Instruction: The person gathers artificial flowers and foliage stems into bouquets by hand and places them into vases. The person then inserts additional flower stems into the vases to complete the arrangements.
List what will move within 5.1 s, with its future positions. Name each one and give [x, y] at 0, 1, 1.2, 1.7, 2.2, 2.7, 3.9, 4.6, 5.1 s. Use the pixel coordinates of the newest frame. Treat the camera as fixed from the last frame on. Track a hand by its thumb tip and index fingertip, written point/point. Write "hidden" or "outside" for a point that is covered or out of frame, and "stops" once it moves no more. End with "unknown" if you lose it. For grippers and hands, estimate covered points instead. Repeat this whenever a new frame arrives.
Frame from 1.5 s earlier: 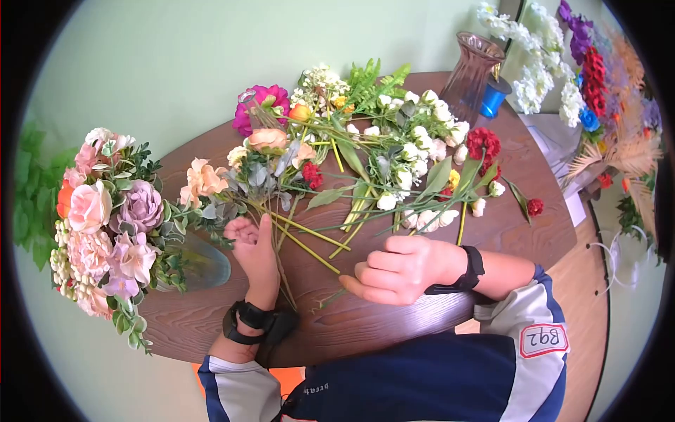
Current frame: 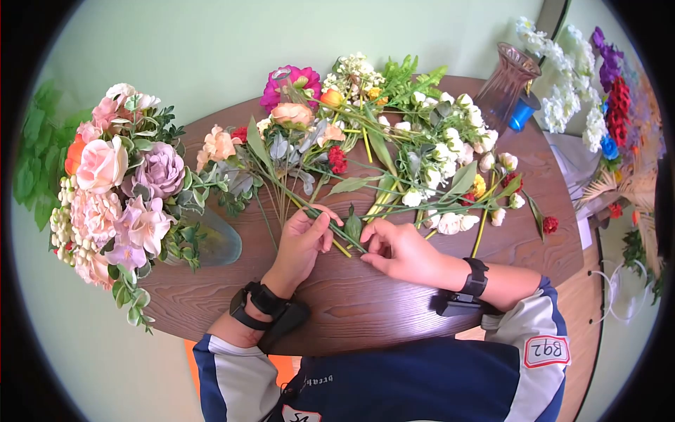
red flower stem: [272, 173] [259, 148] [352, 158] [372, 181] stops
green three-leaf sprig: [353, 226] [388, 277] [398, 217] [386, 48] [369, 33] [598, 90] [390, 80] [365, 80] [356, 89]
white berry cluster: [353, 78] [353, 78] [353, 78] [353, 78] [345, 48] [521, 9] [308, 84] [317, 103] [309, 91]
white rosebud stem: hidden hidden hidden hidden hidden [464, 128] [345, 192] [352, 176] [358, 157]
left hand: [323, 214]/[331, 217] [282, 203]/[301, 210] [341, 235]/[355, 228] [355, 241]/[362, 238] [355, 243]/[362, 243] [347, 241]/[358, 236] [347, 126]/[335, 107] [359, 128]/[374, 145] [345, 119]/[360, 145]
right hand: [369, 257]/[370, 246] [422, 285]/[418, 278] [438, 252]/[435, 250] [371, 80]/[372, 82] [360, 58]/[368, 61] [510, 71]/[524, 71] [436, 173]/[398, 120] [414, 159]/[390, 128] [421, 154]/[402, 131]

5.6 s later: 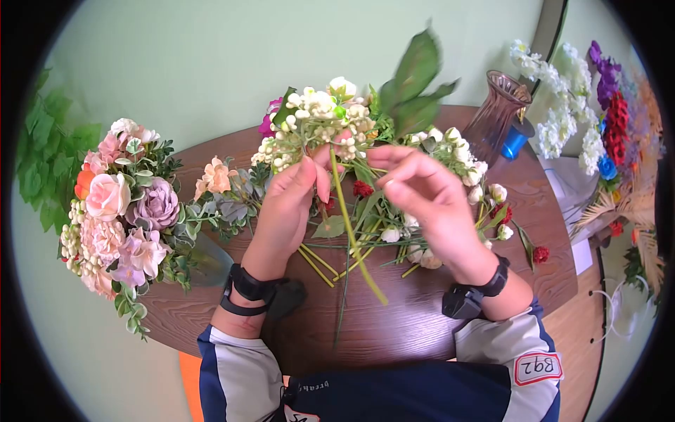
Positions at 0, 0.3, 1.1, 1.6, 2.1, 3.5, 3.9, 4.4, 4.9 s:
green three-leaf sprig: [413, 93] [389, 133] [405, 160] [458, 145] [402, 180] [490, 140] [484, 174] [522, 191] [507, 108]
white berry cluster: [311, 129] [315, 132] [271, 113] [342, 154] [322, 161] [345, 189] [340, 178] [350, 168] [356, 157]
white rosebud stem: [336, 179] [349, 180] [342, 179] [371, 189] [344, 168] [360, 234] [355, 225] [360, 191] [355, 192]
left hand: [309, 157]/[325, 202] [317, 163]/[343, 189] [253, 141]/[276, 139] [334, 195]/[347, 203] [322, 201]/[334, 179] [298, 191]/[331, 179] [301, 179]/[322, 179] [315, 186]/[307, 208] [322, 169]/[337, 203]
right hand: [388, 187]/[386, 186] [355, 221]/[354, 222] [374, 213]/[373, 208] [387, 204]/[381, 198] [377, 208]/[374, 204] [406, 193]/[402, 185] [407, 185]/[389, 170] [430, 166]/[414, 144] [427, 149]/[425, 156]

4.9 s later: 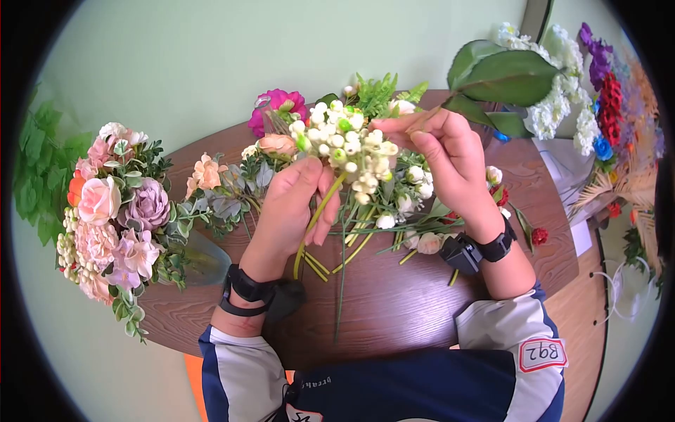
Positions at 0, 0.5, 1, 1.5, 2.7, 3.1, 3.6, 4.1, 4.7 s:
green three-leaf sprig: [496, 84] [467, 77] [597, 77] [423, 57] [309, 114] [328, 126] [319, 140] [292, 119] [297, 125]
white berry cluster: [343, 142] [376, 213] [293, 127] [262, 124] [260, 147] [272, 147] [270, 162] [248, 154] [257, 158]
white rosebud stem: [343, 177] [394, 192] [443, 63] [407, 133] [398, 165] stops
left hand: [309, 157]/[327, 191] [347, 214]/[353, 239] [263, 141]/[284, 170] [268, 146]/[295, 123] [322, 189]/[326, 185] [336, 201]/[334, 199] [332, 195]/[330, 202] [311, 182]/[314, 192] [314, 185]/[319, 195]
right hand: [416, 131]/[414, 137] [421, 128]/[421, 137] [544, 76]/[538, 78] [430, 117]/[432, 112] [365, 230]/[364, 222] [359, 234]/[373, 239] [366, 239]/[393, 236] [358, 235]/[372, 233] [349, 238]/[340, 240]

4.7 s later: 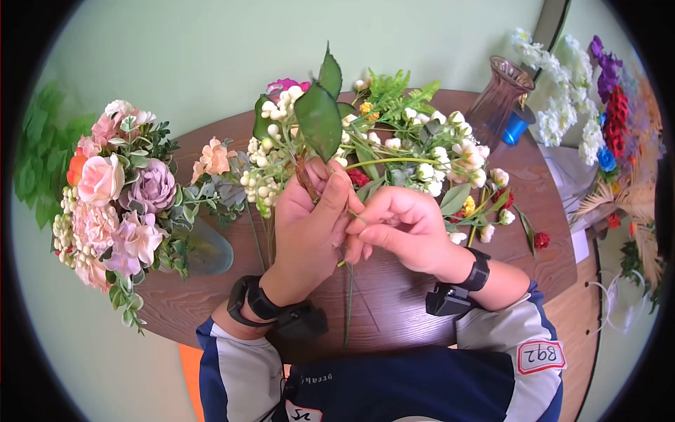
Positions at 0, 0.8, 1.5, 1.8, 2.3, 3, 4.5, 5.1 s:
green three-leaf sprig: [321, 111] [307, 102] [308, 102] [300, 105] [295, 112] [260, 144] [255, 179] [291, 106]
white berry cluster: [276, 142] [272, 138] [273, 144] [267, 147] [272, 153] [305, 134] [299, 143] [267, 157]
left hand: [336, 174]/[339, 185] [369, 201]/[361, 185] [360, 192]/[345, 183] [359, 193]/[343, 186] [359, 193]/[344, 190] [351, 190]/[346, 184] [358, 193]/[353, 191] [348, 189]/[334, 182]
right hand: [366, 230]/[357, 232] [380, 208]/[382, 199] [369, 206]/[375, 198] [371, 206]/[371, 192] [371, 206]/[377, 206] [370, 204]/[371, 209] [379, 197]/[379, 182] [380, 220]/[367, 204]

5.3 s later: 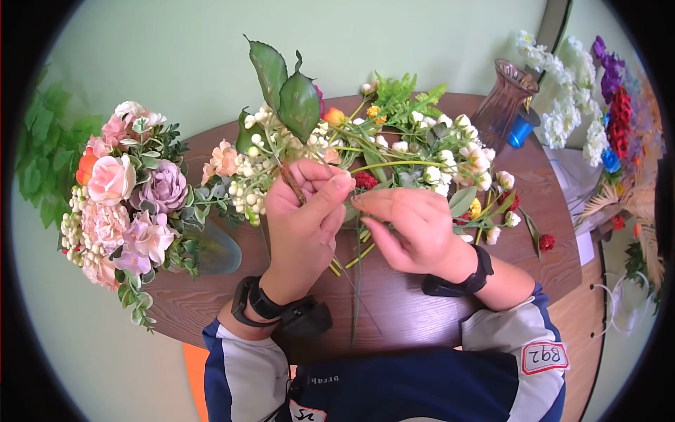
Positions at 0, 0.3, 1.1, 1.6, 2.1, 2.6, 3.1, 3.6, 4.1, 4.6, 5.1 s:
green three-leaf sprig: [290, 97] [281, 130] [307, 116] [305, 144] [284, 185] [278, 196] [284, 149] [270, 152] [267, 137] [272, 137] [275, 150]
white berry cluster: [264, 156] [281, 162] [271, 161] [279, 154] [298, 132] [292, 132] [287, 139] [295, 139] [288, 137] [298, 135] [290, 134]
left hand: [346, 182]/[332, 176] [356, 187]/[341, 184] [364, 199]/[349, 191] [369, 197]/[352, 181] [367, 200]/[356, 197] [369, 200]/[361, 196] [361, 192]/[349, 185] [358, 194]/[351, 187] [350, 187]/[344, 180] [356, 188]/[350, 185] [357, 192]/[357, 186]
right hand: [374, 219]/[369, 207] [373, 208]/[389, 199] [379, 219]/[383, 213] [382, 207]/[381, 206] [376, 205]/[377, 217] [376, 207]/[378, 220] [380, 213]/[376, 220] [383, 220]/[379, 225] [380, 216]/[368, 218] [383, 215]/[369, 217] [378, 209]/[364, 212]

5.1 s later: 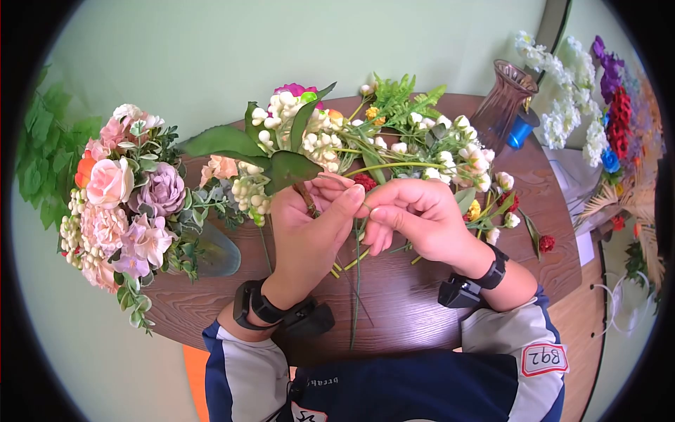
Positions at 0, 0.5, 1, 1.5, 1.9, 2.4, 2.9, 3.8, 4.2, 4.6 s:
green three-leaf sprig: [272, 153] [291, 136] [428, 60] [435, 67] [495, 156] [498, 168] [457, 92] [304, 208] [369, 112] [364, 118]
white berry cluster: [287, 137] [285, 138] [324, 137] [374, 131] [372, 128] [378, 130] [375, 134] [395, 149] [417, 149] [421, 151]
left hand: [354, 195]/[355, 189] [358, 192]/[356, 184] [311, 149]/[360, 161] [368, 180]/[395, 157] [381, 203]/[384, 168] [384, 205]/[385, 169] [380, 201]/[378, 170] [381, 200]/[383, 182] [392, 207]/[373, 174] [380, 202]/[368, 180]
right hand: [376, 211]/[362, 214] [375, 203]/[365, 206] [411, 172]/[405, 171] [411, 173]/[410, 165] [407, 182]/[402, 176] [403, 193]/[400, 194] [415, 192]/[418, 184] [402, 201]/[414, 202] [395, 206]/[403, 210] [391, 209]/[402, 212]

